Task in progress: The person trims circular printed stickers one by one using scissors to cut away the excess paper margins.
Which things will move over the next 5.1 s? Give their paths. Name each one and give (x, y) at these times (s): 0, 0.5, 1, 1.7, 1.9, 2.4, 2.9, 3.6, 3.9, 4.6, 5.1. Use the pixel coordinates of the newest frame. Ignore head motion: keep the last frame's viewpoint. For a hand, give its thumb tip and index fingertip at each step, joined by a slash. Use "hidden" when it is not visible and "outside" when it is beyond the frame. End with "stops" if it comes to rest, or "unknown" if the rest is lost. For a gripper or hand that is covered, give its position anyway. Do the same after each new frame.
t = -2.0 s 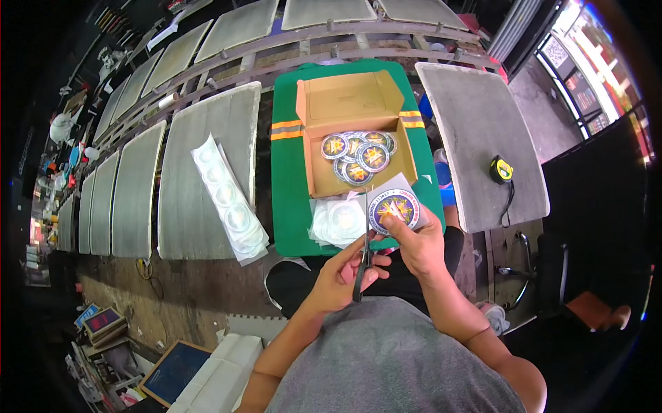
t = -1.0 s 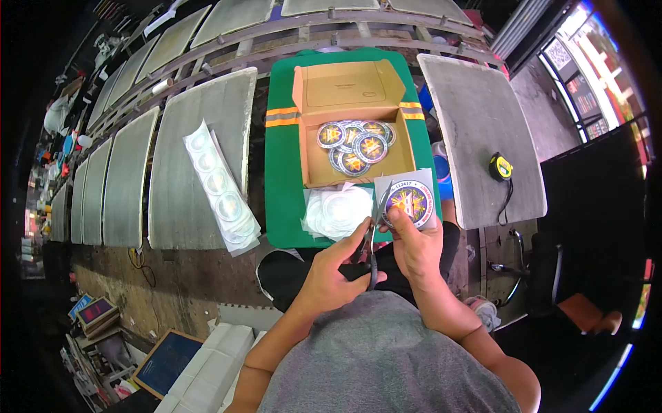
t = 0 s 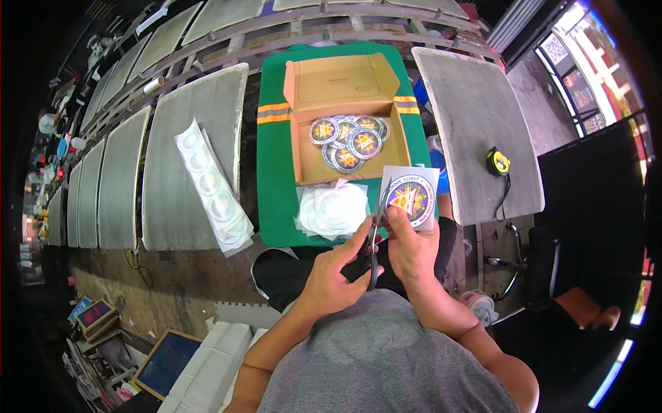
black-handled scissors: (372, 243) (373, 246) (371, 257) (372, 260) (369, 260) (370, 261) (367, 263) (367, 255) (363, 253) (364, 258) (364, 262)
left hand: (379, 272)/(369, 219) (381, 272)/(370, 218) (378, 284)/(369, 225) (376, 290)/(369, 229) (376, 291)/(369, 229) (375, 292)/(370, 231) (370, 294)/(368, 235) (374, 286)/(366, 228) (370, 281)/(361, 225) (367, 288)/(362, 232) (367, 294)/(362, 236)
right hand: (394, 209)/(397, 197) (393, 210)/(397, 198) (394, 214)/(399, 199) (394, 212)/(401, 197) (391, 215)/(395, 204) (390, 223)/(395, 211) (392, 223)/(398, 195) (383, 215)/(386, 196) (381, 222)/(383, 200) (390, 228)/(387, 207) (393, 228)/(390, 209)

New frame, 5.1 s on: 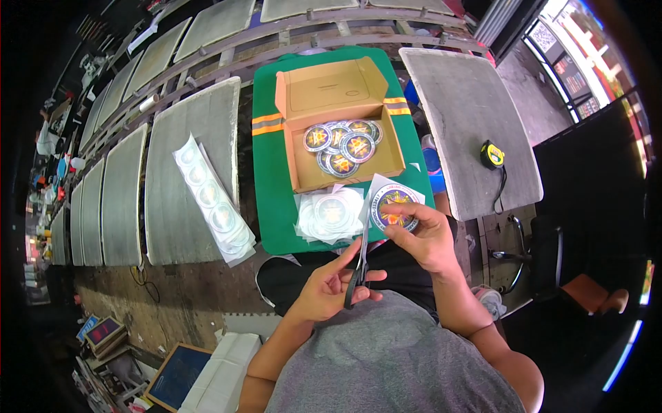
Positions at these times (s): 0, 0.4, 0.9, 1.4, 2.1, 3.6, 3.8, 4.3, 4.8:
black-handled scissors: (362, 263) (361, 262) (359, 261) (359, 265) (356, 269) (359, 277) (359, 277) (361, 280) (363, 280)
round printed logo sticker: (395, 210) (393, 211) (391, 216) (396, 218) (402, 223) (402, 248) (402, 249) (406, 250) (407, 256)
left hand: (367, 294)/(359, 238) (366, 293)/(359, 237) (364, 288)/(357, 235) (361, 294)/(356, 241) (355, 301)/(356, 249) (351, 309)/(362, 261) (354, 308)/(363, 259) (352, 311)/(364, 261) (352, 313)/(366, 266)
right hand: (388, 227)/(383, 210) (381, 231)/(379, 206) (381, 237)/(376, 214) (389, 238)/(382, 217) (400, 244)/(387, 226) (411, 267)/(393, 257) (411, 269)/(392, 259) (416, 269)/(397, 262) (418, 274)/(400, 268)

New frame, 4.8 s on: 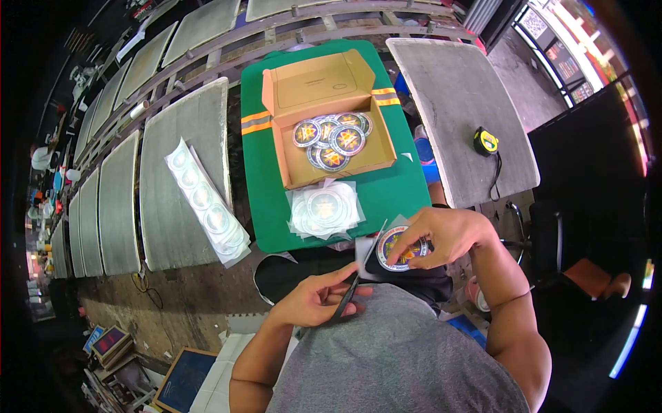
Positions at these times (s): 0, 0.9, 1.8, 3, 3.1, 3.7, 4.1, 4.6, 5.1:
black-handled scissors: (358, 275) (358, 272) (314, 231) (362, 248) (362, 248) (365, 245) (366, 245) (363, 250) (360, 254)
round printed logo sticker: (401, 248) (400, 252) (357, 248) (392, 198) (391, 199) (398, 201) stops
left hand: (349, 308)/(360, 260) (348, 305)/(362, 258) (334, 245)/(319, 217) (370, 275)/(358, 217) (372, 275)/(359, 218) (377, 271)/(362, 215) (374, 271)/(362, 216) (369, 275)/(360, 221) (362, 282)/(359, 229)
right hand: (413, 266)/(395, 261) (410, 267)/(392, 266) (377, 273)/(361, 259) (378, 217)/(376, 191) (377, 217)/(375, 191) (375, 218)/(379, 195) (378, 218)/(382, 195) (382, 219)/(384, 196) (390, 223)/(384, 199)

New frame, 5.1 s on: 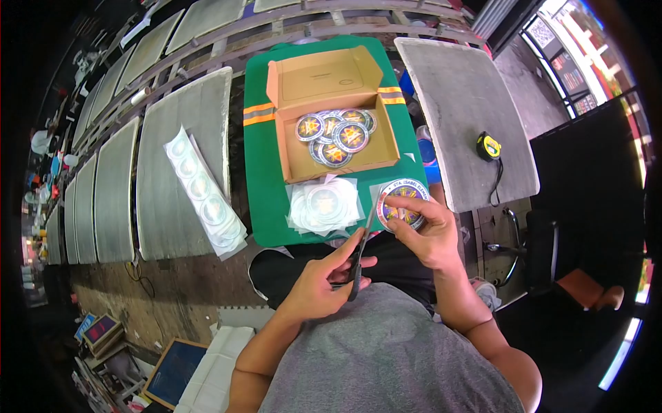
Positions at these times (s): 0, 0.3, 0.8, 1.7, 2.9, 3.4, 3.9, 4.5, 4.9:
black-handled scissors: (360, 253) (359, 256) (359, 256) (358, 253) (355, 264) (323, 253) (308, 254) (293, 249) (295, 243)
round printed logo sticker: (403, 205) (398, 213) (400, 217) (393, 225) (403, 231) (402, 238) (347, 121) stops
round logo sticker on square backing: (324, 203) (324, 203) (324, 203) (324, 203) (324, 203) (324, 203) (324, 203) (321, 205) (343, 191)
left hand: (361, 281)/(361, 227) (362, 286)/(359, 230) (363, 290)/(359, 232) (362, 281)/(354, 224) (345, 291)/(356, 242) (325, 285)/(323, 236) (320, 275)/(310, 234) (306, 257)/(286, 223) (310, 253)/(288, 219)
right hand: (392, 223)/(388, 199) (391, 233)/(383, 212) (391, 236)/(383, 214) (380, 244)/(376, 224) (401, 248)/(388, 234) (401, 240)/(393, 241) (366, 213)/(357, 205) (333, 216)/(331, 198) (352, 191)/(354, 192)

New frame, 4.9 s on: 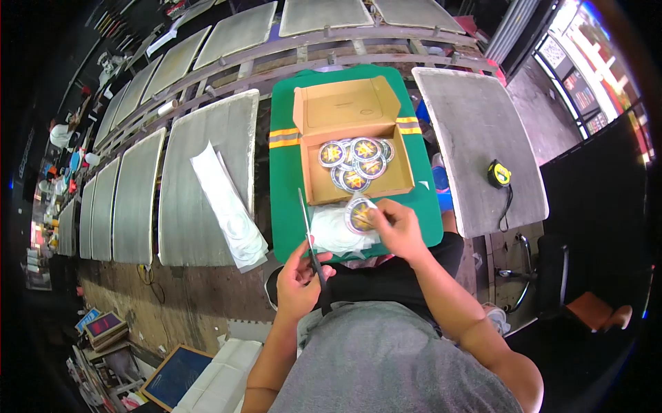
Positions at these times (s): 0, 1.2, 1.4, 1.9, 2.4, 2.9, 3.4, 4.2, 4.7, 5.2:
black-handled scissors: (314, 260) (326, 250) (334, 250) (337, 256) (332, 256) (332, 259) (333, 258) (331, 268) (320, 245) (328, 243)
round logo sticker on square backing: (361, 215) (357, 254) (360, 259) (370, 263) (363, 261) (366, 268) (364, 264) (370, 255) (361, 252) (369, 245)
left hand: (328, 270)/(309, 237) (345, 263)/(331, 237) (351, 265)/(338, 238) (353, 270)/(343, 244) (350, 268)/(337, 244) (352, 268)/(338, 244) (353, 268)/(339, 246) (357, 281)/(342, 241) (337, 254)/(327, 235) (348, 251)/(338, 231)
right hand: (370, 215)/(371, 217) (367, 268)/(358, 247) (368, 257)/(368, 254) (371, 266)/(369, 258) (371, 265)/(369, 253) (369, 264)/(377, 262) (371, 267)/(374, 262) (377, 252)/(372, 248) (373, 257)/(373, 238) (383, 248)/(380, 228)

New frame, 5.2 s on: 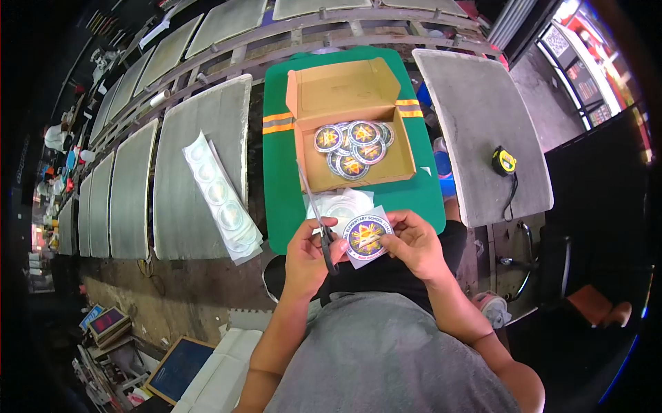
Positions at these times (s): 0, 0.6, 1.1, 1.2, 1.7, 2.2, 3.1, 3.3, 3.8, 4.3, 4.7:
black-handled scissors: (324, 235) (335, 244) (337, 246) (318, 235) (367, 254) (375, 241) (379, 236) (379, 236) (379, 235) (381, 237) (379, 243)
round logo sticker on square backing: (367, 237) (374, 249) (370, 267) (376, 245) (408, 194) (407, 194) (415, 196) stops
left hand: (345, 244)/(335, 221) (353, 257)/(345, 228) (351, 267)/(356, 235) (340, 247)/(329, 204) (377, 287)/(372, 234) (383, 266)/(371, 214) (385, 267)/(376, 215) (385, 268)/(377, 215) (385, 265)/(377, 213) (387, 266)/(377, 213) (383, 271)/(379, 218)
right hand: (383, 240)/(379, 218) (370, 255)/(364, 240) (365, 276)/(364, 271) (367, 252)/(366, 248) (396, 200)/(401, 185) (394, 202)/(399, 186) (401, 205)/(406, 189) (400, 207)/(405, 190) stops

